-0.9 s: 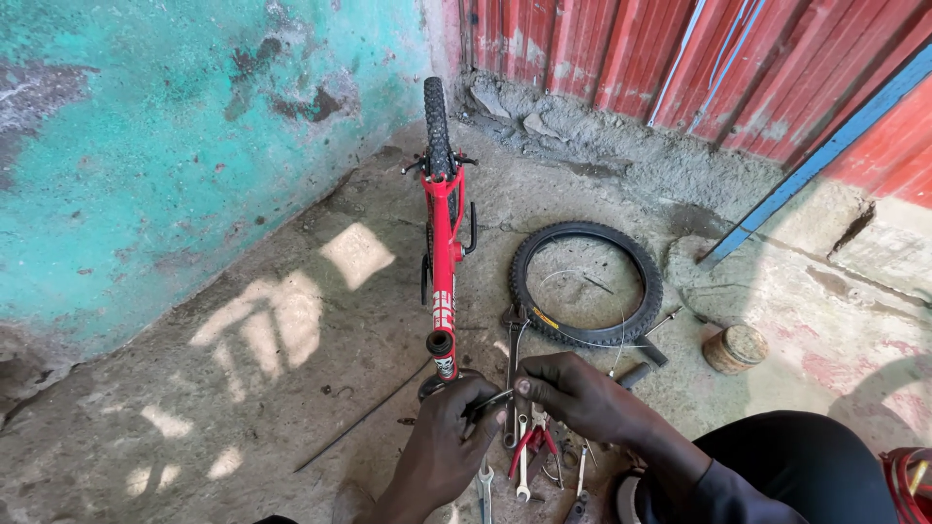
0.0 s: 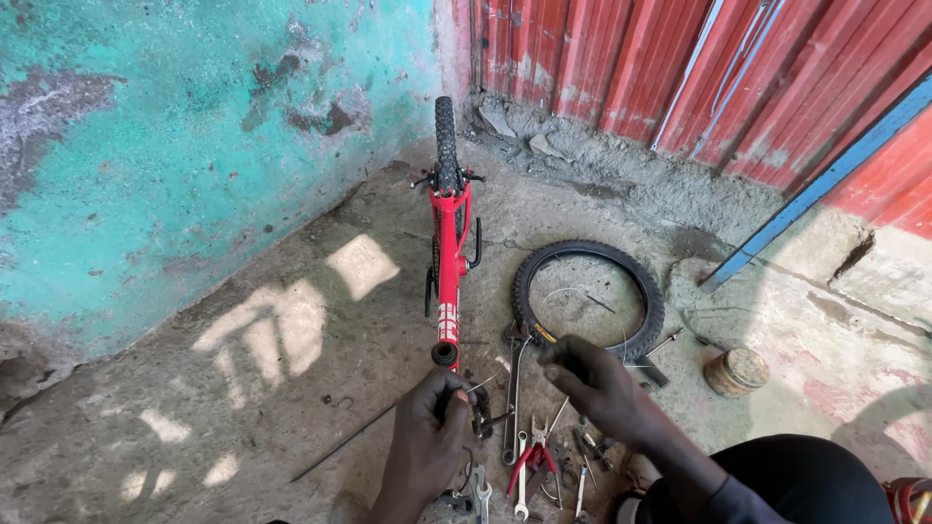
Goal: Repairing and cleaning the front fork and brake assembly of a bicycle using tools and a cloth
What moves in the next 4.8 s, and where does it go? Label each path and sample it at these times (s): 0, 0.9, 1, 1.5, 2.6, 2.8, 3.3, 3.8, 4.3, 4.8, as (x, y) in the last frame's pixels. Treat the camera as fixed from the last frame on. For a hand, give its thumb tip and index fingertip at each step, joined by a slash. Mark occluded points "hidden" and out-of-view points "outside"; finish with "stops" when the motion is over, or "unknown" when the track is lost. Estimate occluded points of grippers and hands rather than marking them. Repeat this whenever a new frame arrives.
thin black brake cable: (472, 389) (494, 411) (491, 412) (507, 406) (513, 414) (512, 413) (509, 394) (503, 411) (501, 412) (508, 388)
left hand: (462, 395)/(471, 407) (479, 391)/(481, 397) (479, 391)/(481, 397) (498, 411)/(502, 415) (507, 416)/(500, 421) (510, 410)/(498, 426) (501, 407)/(502, 408) (494, 410)/(482, 422) (496, 400)/(484, 414) (500, 390)/(490, 400)
right hand: (548, 373)/(544, 369) (507, 409)/(505, 415) (510, 407)/(504, 405) (519, 401)/(517, 398) (521, 400)/(522, 405) (525, 403)/(526, 415) (526, 381)/(517, 364) (515, 409)/(511, 412) (513, 411)/(510, 417) (524, 391)/(518, 392)

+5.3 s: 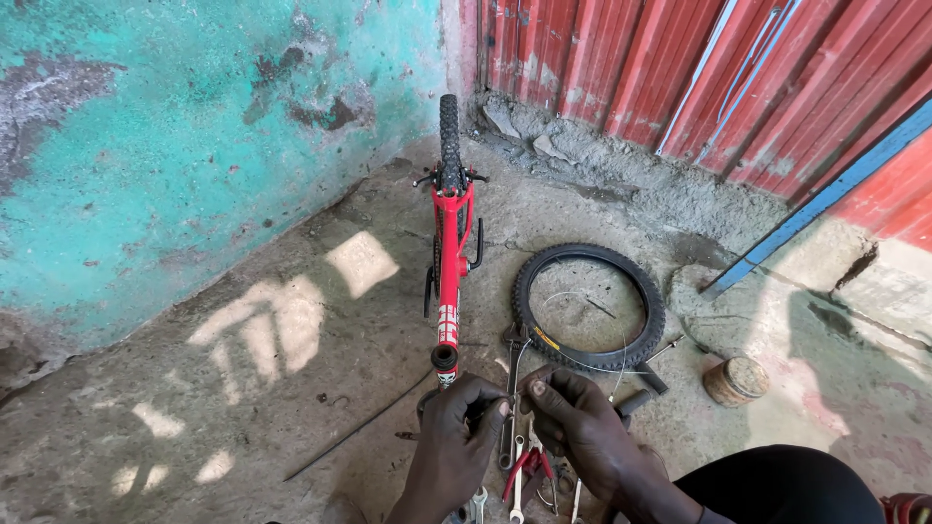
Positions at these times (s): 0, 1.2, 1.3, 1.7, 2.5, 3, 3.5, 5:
thin black brake cable: (517, 399) (515, 392) (515, 391) (512, 396) (504, 397) (515, 401) (491, 404) (473, 413)
left hand: (504, 401)/(503, 410) (506, 395)/(487, 419) (504, 393)/(486, 419) (507, 393)/(487, 418) (499, 393)/(480, 418) (503, 415)/(508, 408) (479, 402)/(486, 406) (454, 403)/(465, 405)
right hand: (530, 387)/(529, 397) (534, 381)/(521, 403) (532, 383)/(520, 403) (526, 395)/(513, 399) (536, 369)/(532, 378) (523, 386)/(528, 419) (506, 404)/(501, 387) outside

